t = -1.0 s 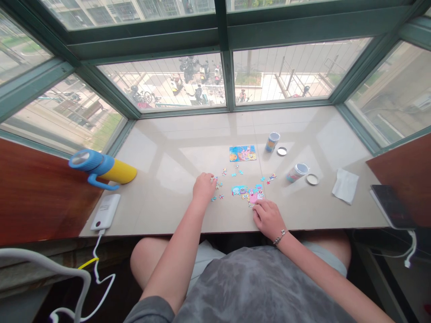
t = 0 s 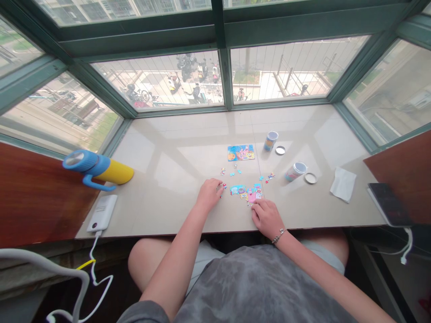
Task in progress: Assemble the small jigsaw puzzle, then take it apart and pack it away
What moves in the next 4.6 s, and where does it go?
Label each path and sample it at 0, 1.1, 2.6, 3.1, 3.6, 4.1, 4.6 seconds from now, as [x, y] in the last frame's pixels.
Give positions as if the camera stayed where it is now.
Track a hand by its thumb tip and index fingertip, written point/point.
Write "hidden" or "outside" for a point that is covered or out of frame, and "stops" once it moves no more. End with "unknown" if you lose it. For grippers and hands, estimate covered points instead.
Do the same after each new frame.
red and blue puzzle piece: [224, 186] [228, 201] stops
red and white puzzle piece: [222, 172] [222, 172] [221, 175] [225, 183] [222, 185] [227, 194] [229, 194]
left hand: [222, 188]/[223, 184] [228, 205]/[226, 202] [216, 182]/[221, 179] [225, 185]/[225, 184] [223, 187]/[222, 186] [229, 198]/[228, 198] [232, 197]/[230, 196]

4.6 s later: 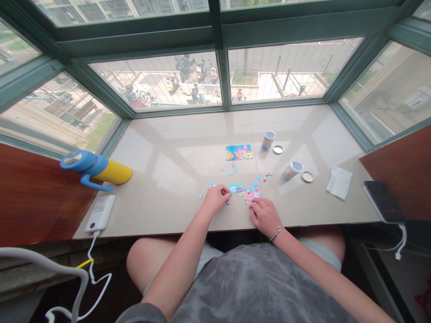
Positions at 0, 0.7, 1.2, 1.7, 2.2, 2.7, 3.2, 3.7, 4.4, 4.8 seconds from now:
left hand: [230, 195]/[228, 194] [229, 198]/[230, 198] [229, 197]/[231, 197] [227, 196]/[227, 195] [228, 204]/[228, 202] [230, 202]/[231, 200] [230, 202]/[231, 200] [230, 202]/[232, 200] [230, 204]/[232, 200] [224, 206]/[227, 203]
right hand: [254, 210]/[250, 208] [254, 209]/[250, 208] [254, 210]/[250, 208] [254, 210]/[250, 208] [254, 210]/[250, 208] [254, 210]/[251, 208] [254, 210]/[250, 208] [254, 210]/[250, 207] [268, 192]/[264, 182] [270, 182]/[269, 179]

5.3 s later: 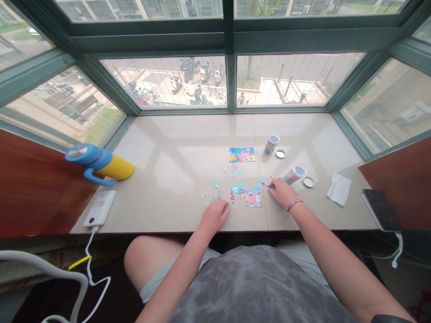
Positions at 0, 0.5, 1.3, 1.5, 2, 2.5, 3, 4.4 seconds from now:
dark blue and pink puzzle piece: [269, 187] [269, 188] [235, 206] [234, 202] stops
right hand: [271, 189]/[272, 187] [270, 191]/[272, 190] [238, 206]/[237, 206] [236, 204]/[235, 205] [236, 204]/[235, 205] [235, 204]/[235, 206] [237, 203]/[236, 204] [237, 213]/[234, 205]

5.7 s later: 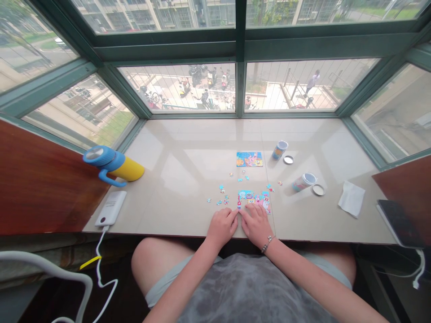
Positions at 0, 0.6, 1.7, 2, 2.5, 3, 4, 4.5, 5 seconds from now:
left hand: [235, 218]/[239, 212] [236, 219]/[240, 209] [237, 220]/[240, 211] [235, 219]/[237, 210] [233, 219]/[233, 221] [229, 214]/[231, 206] [223, 211]/[225, 204] [226, 213]/[227, 205] [227, 211]/[227, 208]
right hand: [244, 219]/[240, 211] [247, 218]/[243, 209] [266, 218]/[262, 210] [267, 219]/[262, 211] [267, 220]/[263, 212] stops

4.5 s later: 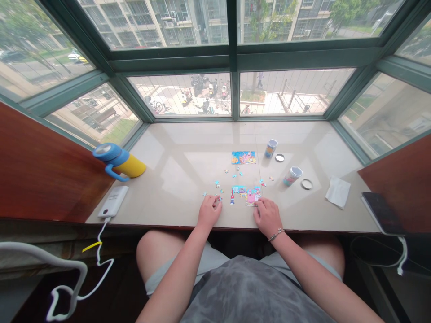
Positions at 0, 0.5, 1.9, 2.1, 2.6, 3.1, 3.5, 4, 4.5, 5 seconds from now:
left hand: [220, 203]/[221, 197] [221, 202]/[221, 200] [223, 199]/[223, 197] [220, 200]/[220, 198] [227, 206]/[229, 203] [226, 206]/[229, 204] stops
right hand: [259, 209]/[255, 205] [259, 209]/[255, 205] [259, 208]/[256, 205] [259, 208]/[256, 205] [259, 208]/[256, 205] [266, 187]/[266, 185] [268, 193]/[270, 191] stops

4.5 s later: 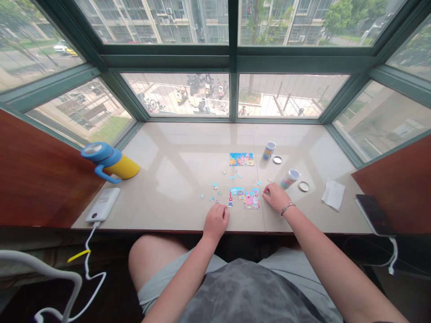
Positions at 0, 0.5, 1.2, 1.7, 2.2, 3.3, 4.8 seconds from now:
red and pink puzzle piece: [265, 191] [265, 192] [263, 190] [240, 198] [235, 201] stops
right hand: [266, 194]/[266, 193] [265, 195]/[266, 192] [262, 193]/[262, 192] [242, 201]/[242, 199] [237, 204]/[237, 203] [236, 200]/[237, 202] [255, 210]/[251, 202]

